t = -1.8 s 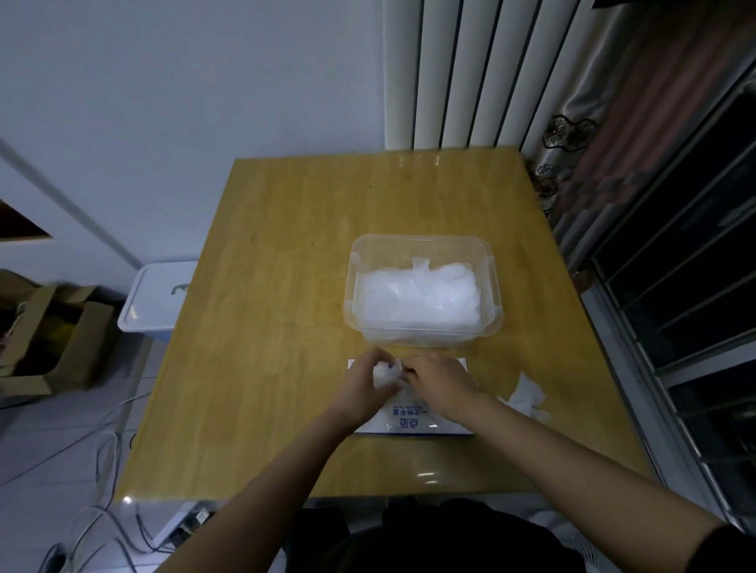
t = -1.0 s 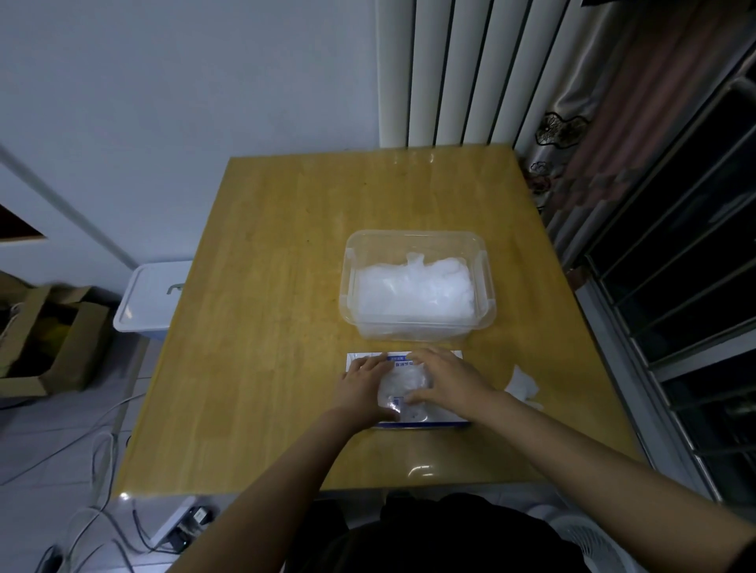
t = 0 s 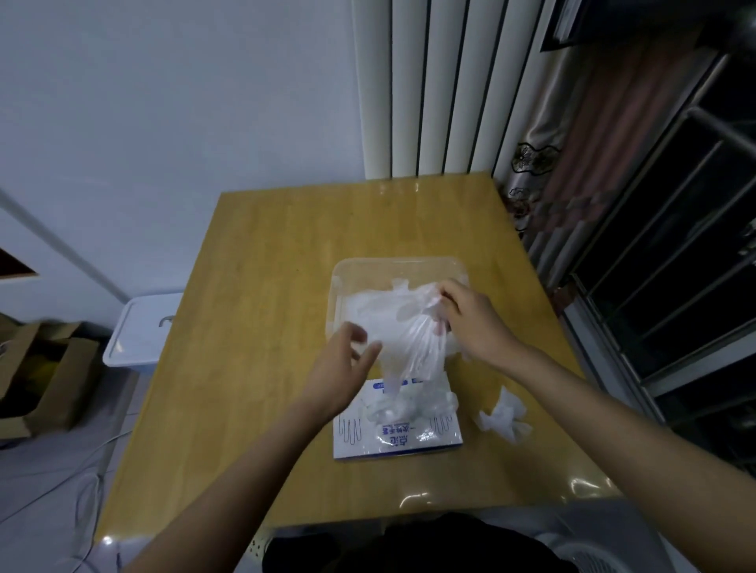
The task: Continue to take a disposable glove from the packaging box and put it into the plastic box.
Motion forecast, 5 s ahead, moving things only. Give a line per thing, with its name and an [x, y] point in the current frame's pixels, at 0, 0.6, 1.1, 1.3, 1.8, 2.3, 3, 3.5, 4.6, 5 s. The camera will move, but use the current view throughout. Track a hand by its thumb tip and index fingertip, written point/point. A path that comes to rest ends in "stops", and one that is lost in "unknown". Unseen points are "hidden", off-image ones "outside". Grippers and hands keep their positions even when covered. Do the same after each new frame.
clear disposable glove: [413, 340] [395, 321] [394, 293] [394, 289] [394, 307] [396, 299] [396, 299] [396, 299] hidden hidden
clear disposable glove: hidden hidden hidden hidden hidden hidden hidden hidden [411, 395] [381, 410]
left hand: [380, 340]/[370, 332] [377, 312]/[369, 310] [364, 285]/[360, 289] [361, 281]/[358, 285] [357, 296]/[363, 272] [369, 288]/[375, 268] [372, 338]/[386, 322] [371, 323]/[390, 316] [392, 442]/[401, 378] [372, 393]/[373, 394]
right hand: [439, 296]/[439, 313] [403, 312]/[410, 296] [424, 257]/[422, 269] [410, 285]/[416, 283] [435, 296]/[433, 285] [419, 291]/[412, 275] [420, 332]/[403, 311] [391, 334]/[392, 335] [426, 388]/[428, 391] [395, 403]/[384, 386]

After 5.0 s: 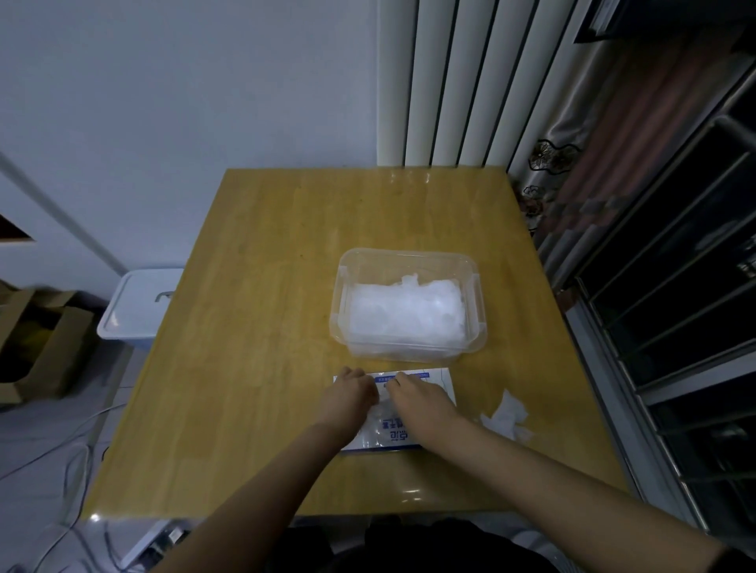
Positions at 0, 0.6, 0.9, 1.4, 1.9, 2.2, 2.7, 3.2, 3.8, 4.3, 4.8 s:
clear disposable glove: [383, 408] [381, 409] [401, 386] [419, 339] [393, 319] [411, 272] [414, 263] [430, 265] [425, 261] [419, 240] [399, 301]
left hand: [374, 389]/[374, 389] [387, 434]/[385, 389] [386, 431]/[377, 371] [417, 355]/[383, 283] [386, 272]/[378, 291] [374, 268]/[377, 277] [386, 241]/[384, 231] [399, 274]/[414, 266] [398, 231]/[405, 231] [366, 270]/[373, 267] [368, 291]/[365, 297]
right hand: [397, 402]/[386, 383] [385, 393]/[384, 393] [408, 340]/[406, 345] [414, 315]/[430, 326] [430, 295]/[444, 303] [437, 245]/[435, 253] [446, 253]/[441, 257] [441, 251]/[467, 247] [457, 239]/[450, 238] [445, 277]/[430, 277] [406, 301]/[408, 312]

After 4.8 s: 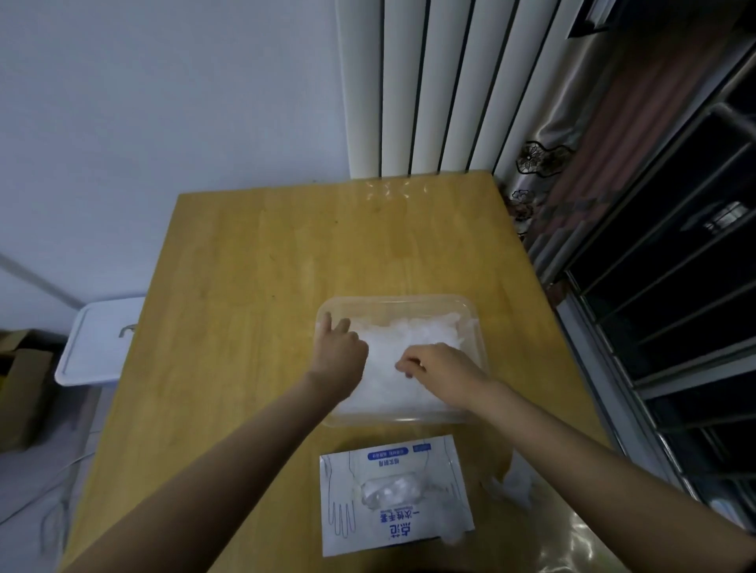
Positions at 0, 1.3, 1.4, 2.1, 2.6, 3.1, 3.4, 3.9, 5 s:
clear disposable glove: hidden hidden hidden hidden hidden [391, 478] [388, 478] [412, 474] [442, 426]
left hand: [353, 350]/[349, 355] [360, 454]/[380, 440] [361, 469]/[378, 457] [367, 531]/[367, 441] [377, 546]/[365, 442] [388, 527]/[377, 427] [387, 527]/[377, 426] [387, 526]/[377, 426] [396, 442]/[388, 422]
right hand: [398, 363]/[401, 372] [389, 471]/[385, 457] [392, 476]/[388, 468] [395, 474]/[379, 460] [377, 492]/[368, 467] [387, 461]/[395, 453] [387, 463]/[394, 458] [439, 456]/[433, 465] [454, 366]/[470, 399]

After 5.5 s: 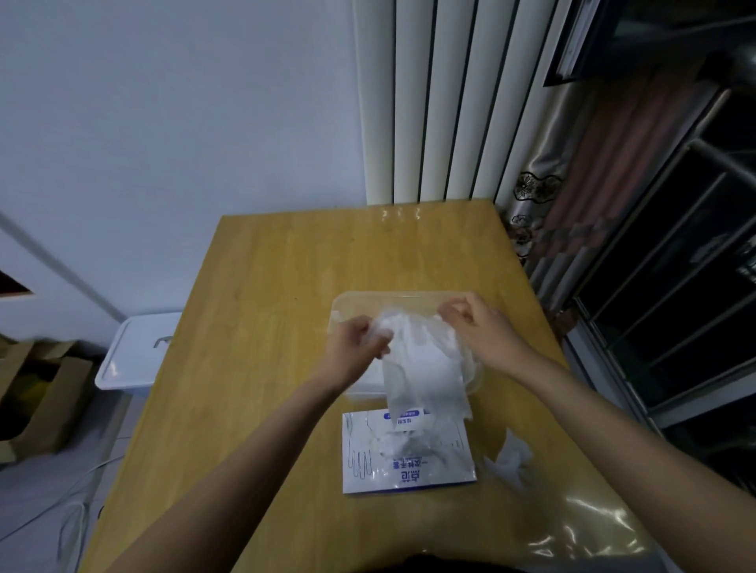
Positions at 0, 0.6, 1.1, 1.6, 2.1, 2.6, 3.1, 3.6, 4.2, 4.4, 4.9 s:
clear disposable glove: [423, 360] [402, 344] [410, 312] [396, 353] [399, 318] [403, 345] [397, 350] [397, 350] hidden hidden hidden
clear disposable glove: hidden hidden hidden hidden hidden hidden hidden hidden hidden [387, 443] [406, 375]
left hand: [388, 329]/[386, 341] [375, 322]/[367, 297] [415, 321]/[409, 345] [390, 323]/[396, 329] [371, 314]/[374, 321] [366, 322]/[363, 300] [371, 372]/[391, 344] [372, 348]/[384, 323] [385, 468]/[384, 412] [384, 475]/[384, 410] [381, 476]/[382, 414]
right hand: [435, 303]/[441, 303] [420, 341]/[420, 331] [428, 306]/[437, 291] [408, 320]/[417, 324] [433, 301]/[442, 299] [451, 313]/[450, 307] [412, 371]/[404, 343] [403, 344]/[400, 334] [388, 435]/[393, 426] [385, 433]/[392, 430] [419, 346]/[428, 358]

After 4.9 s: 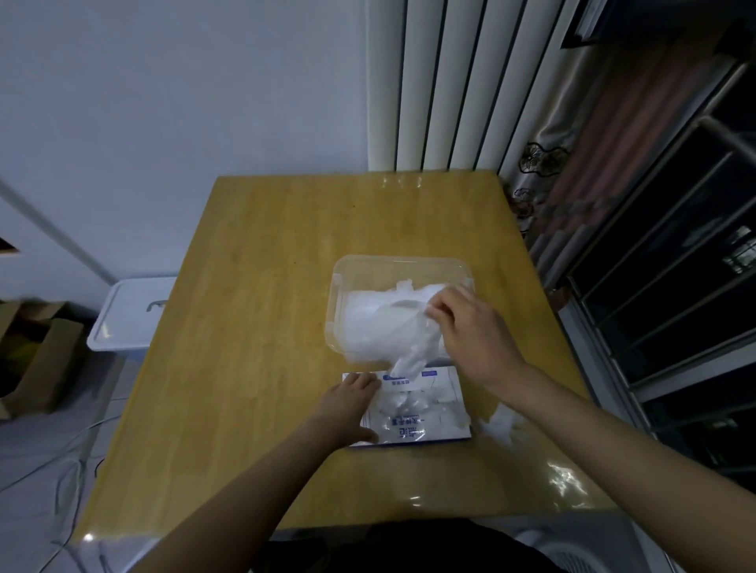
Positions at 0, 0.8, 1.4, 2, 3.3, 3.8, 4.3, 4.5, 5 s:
clear disposable glove: [411, 334] [404, 293] [401, 307] [397, 318] hidden hidden hidden hidden hidden
clear disposable glove: hidden hidden hidden hidden [386, 399] [390, 400] [394, 404] [416, 386] [420, 323]
left hand: [380, 432]/[382, 375] [385, 289]/[379, 294] [354, 296]/[369, 265] [377, 324]/[392, 300] [389, 412]/[390, 365] [381, 434]/[380, 374] [382, 433]/[380, 374] [382, 430]/[377, 372] [384, 419]/[380, 381]
right hand: [425, 307]/[433, 318] [421, 258]/[430, 263] [436, 292]/[435, 280] [416, 316]/[393, 298] [389, 397]/[383, 377] [403, 389]/[399, 390] [398, 386]/[398, 389] [423, 355]/[423, 363] [425, 269]/[423, 275]

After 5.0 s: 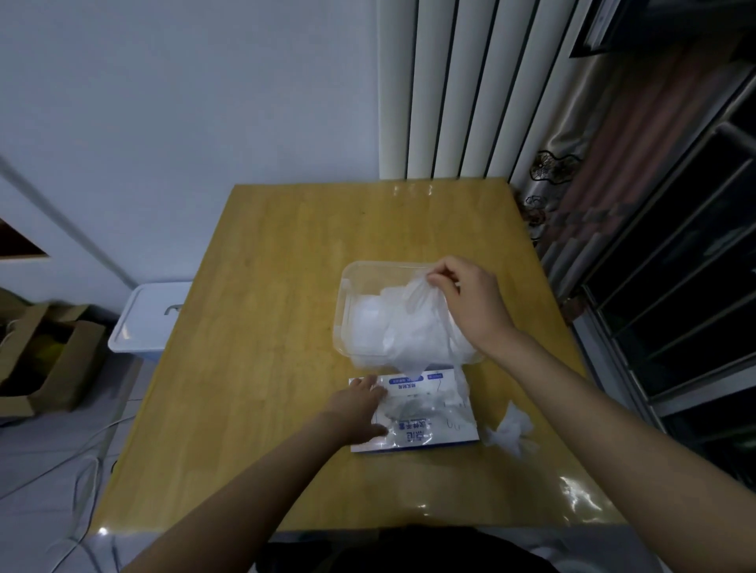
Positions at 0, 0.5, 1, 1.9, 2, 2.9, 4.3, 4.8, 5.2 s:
clear disposable glove: [423, 327] [412, 338] [418, 293] [401, 304] [404, 303] [404, 303] hidden hidden hidden
clear disposable glove: hidden hidden hidden hidden hidden hidden [402, 406] [415, 406] [433, 397]
left hand: [390, 424]/[386, 386] [399, 319]/[390, 324] [396, 298]/[392, 302] [359, 297]/[376, 282] [359, 296]/[377, 282] [381, 328]/[389, 307] [391, 443]/[389, 380] stops
right hand: [430, 275]/[428, 281] [398, 297]/[401, 281] [438, 276]/[443, 279] [433, 314]/[427, 289] [430, 311]/[409, 292] [437, 318]/[418, 311] [413, 396]/[411, 397] [422, 386]/[425, 391] [435, 360]/[435, 376]

